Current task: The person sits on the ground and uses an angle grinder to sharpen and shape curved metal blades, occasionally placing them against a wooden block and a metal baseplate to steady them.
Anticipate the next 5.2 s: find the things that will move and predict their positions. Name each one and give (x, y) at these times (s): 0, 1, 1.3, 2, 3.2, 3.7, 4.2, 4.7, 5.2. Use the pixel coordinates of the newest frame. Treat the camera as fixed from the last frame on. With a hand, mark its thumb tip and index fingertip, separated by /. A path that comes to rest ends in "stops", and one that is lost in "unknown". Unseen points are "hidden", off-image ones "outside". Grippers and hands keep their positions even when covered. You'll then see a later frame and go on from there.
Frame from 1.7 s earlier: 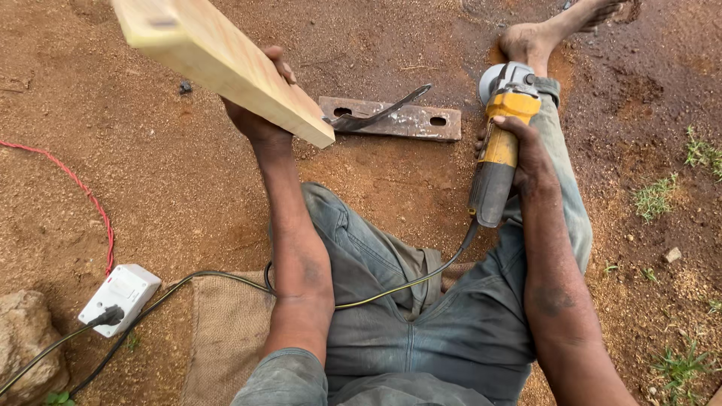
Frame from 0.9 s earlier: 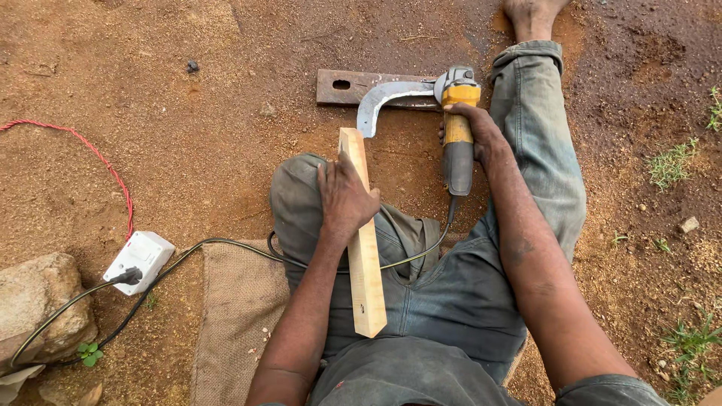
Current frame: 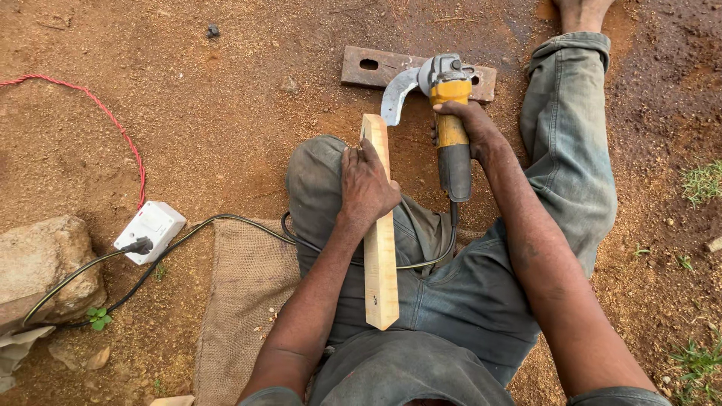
yellow angle grinder: (451, 124) (443, 140) (443, 143) (458, 130) (487, 121) (438, 125) (437, 125) (412, 127) (420, 127)
curved blade on pale yellow wooden block: (378, 209) (380, 210) (380, 208) (379, 215) (269, 28) (257, 55) stops
left hand: (392, 184)/(360, 139) (392, 184)/(360, 138) (391, 185)/(360, 139) (392, 189)/(360, 143) (252, 36)/(287, 38) (226, 57)/(275, 52) (234, 52)/(271, 45) (242, 47)/(279, 47) (239, 47)/(274, 47)
right hand: (439, 109)/(437, 107) (431, 129)/(422, 126) (428, 134)/(420, 130) (449, 109)/(445, 113) (479, 106)/(471, 97) (425, 112)/(421, 110) (423, 111)/(418, 110) (401, 110)/(390, 108) (410, 110)/(401, 109)

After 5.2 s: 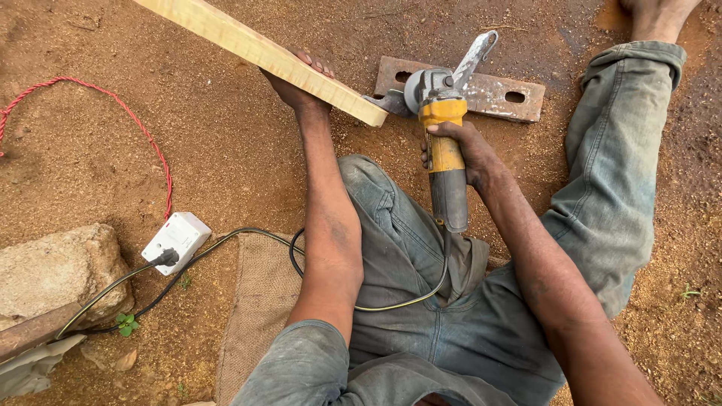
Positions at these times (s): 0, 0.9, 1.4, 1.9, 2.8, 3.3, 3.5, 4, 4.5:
yellow angle grinder: (444, 145) (451, 147) (452, 149) (492, 103) (557, 153) (518, 153) (511, 152) (514, 151) (473, 162)
curved blade on pale yellow wooden block: (284, 65) (279, 63) (275, 61) (278, 63) (360, 238) (389, 234) stops
left hand: (263, 60)/(297, 60) (258, 63)/(297, 61) (254, 65)/(296, 59) (258, 58)/(297, 59) (359, 140)/(376, 178) (422, 206)/(376, 152) (408, 199)/(379, 150) stops
right hand: (434, 130)/(427, 124) (437, 133)/(434, 128) (437, 138)/(437, 131) (478, 85)/(477, 84) (552, 134)/(550, 122) (514, 131)/(508, 130) (505, 130)/(497, 131) (510, 130)/(501, 128) (459, 148)/(451, 140)

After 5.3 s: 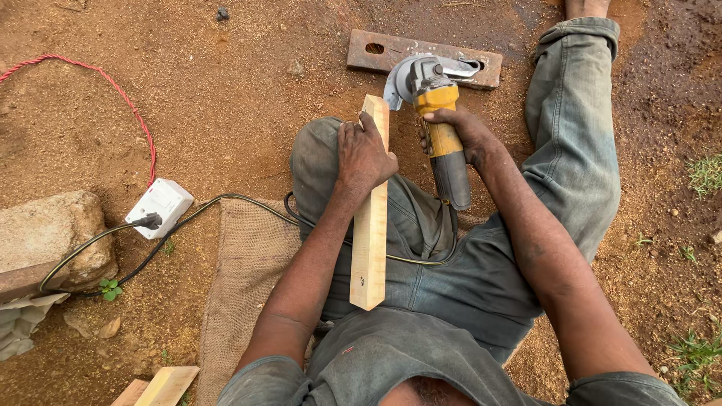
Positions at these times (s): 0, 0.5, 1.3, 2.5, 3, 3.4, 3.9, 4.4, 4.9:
curved blade on pale yellow wooden block: (371, 189) (373, 190) (376, 194) (152, 319) outside outside stops
left hand: (387, 155)/(359, 111) (388, 155)/(360, 111) (389, 161)/(360, 114) (191, 190)/(125, 178) unknown
right hand: (430, 117)/(423, 110) (434, 102)/(432, 104) (430, 118)/(423, 113) (514, 109)/(506, 105) unknown

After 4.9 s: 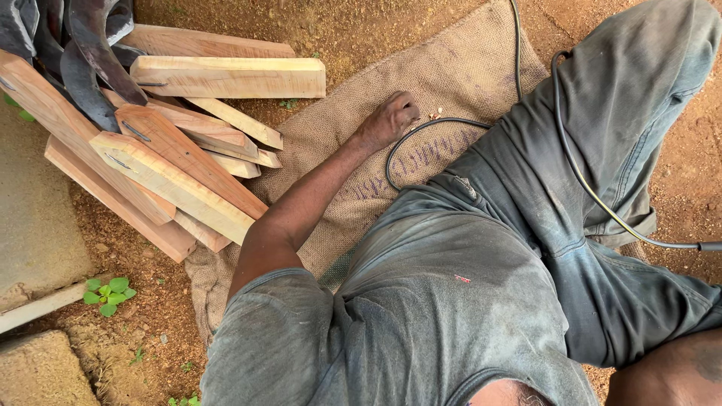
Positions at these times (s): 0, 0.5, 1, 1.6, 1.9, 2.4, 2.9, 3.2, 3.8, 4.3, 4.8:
left hand: (414, 115)/(414, 118) (431, 92)/(430, 90) outside unknown
right hand: (702, 332)/(688, 321) outside/(714, 332) outside outside outside outside outside outside outside outside outside

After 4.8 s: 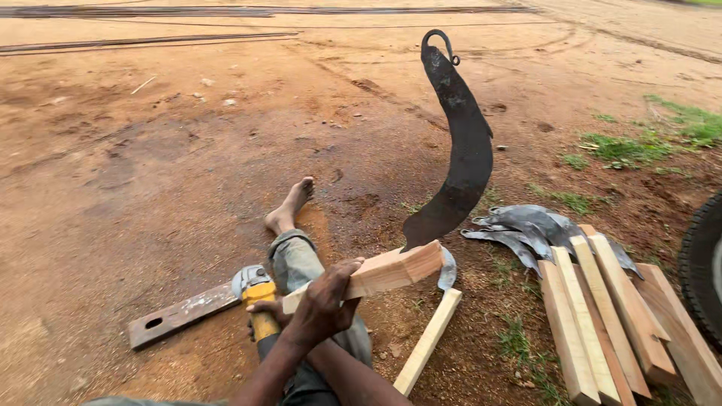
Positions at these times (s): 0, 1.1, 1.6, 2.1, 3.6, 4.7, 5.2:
yellow angle grinder: (262, 312) (254, 329) (251, 328) (253, 329) (237, 333) (223, 338) (224, 333)
curved blade on reddish wooden block: (389, 271) outside outside (106, 319) hidden hidden hidden
left hand: (361, 298)/(355, 270) outside/(39, 394) (4, 397)/outside (106, 277)/(57, 279) unknown
right hand: (215, 340)/(213, 340) (245, 314)/(244, 317) (241, 313)/(239, 316) (241, 311)/(243, 312) (220, 320)/(228, 322) (209, 320)/(210, 330) (209, 317)/(214, 323)

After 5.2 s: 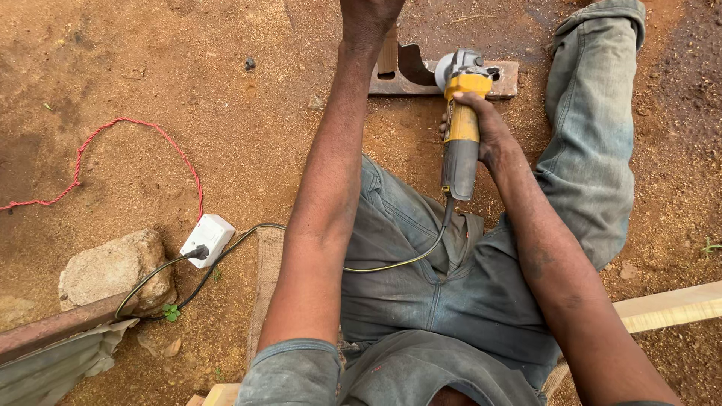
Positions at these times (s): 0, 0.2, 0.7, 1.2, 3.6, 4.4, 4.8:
yellow angle grinder: (463, 123) (463, 124) (460, 126) (459, 123) (471, 126) (480, 124) (515, 129)
curved blade on reddish wooden block: hidden hidden (393, 48) (394, 53) hidden hidden (344, 29)
right hand: (458, 98)/(453, 100) (457, 100)/(453, 101) (464, 96)/(443, 105) (473, 91)/(438, 100) (462, 102)/(460, 104) (473, 98)/(473, 101) (510, 101)/(507, 100)

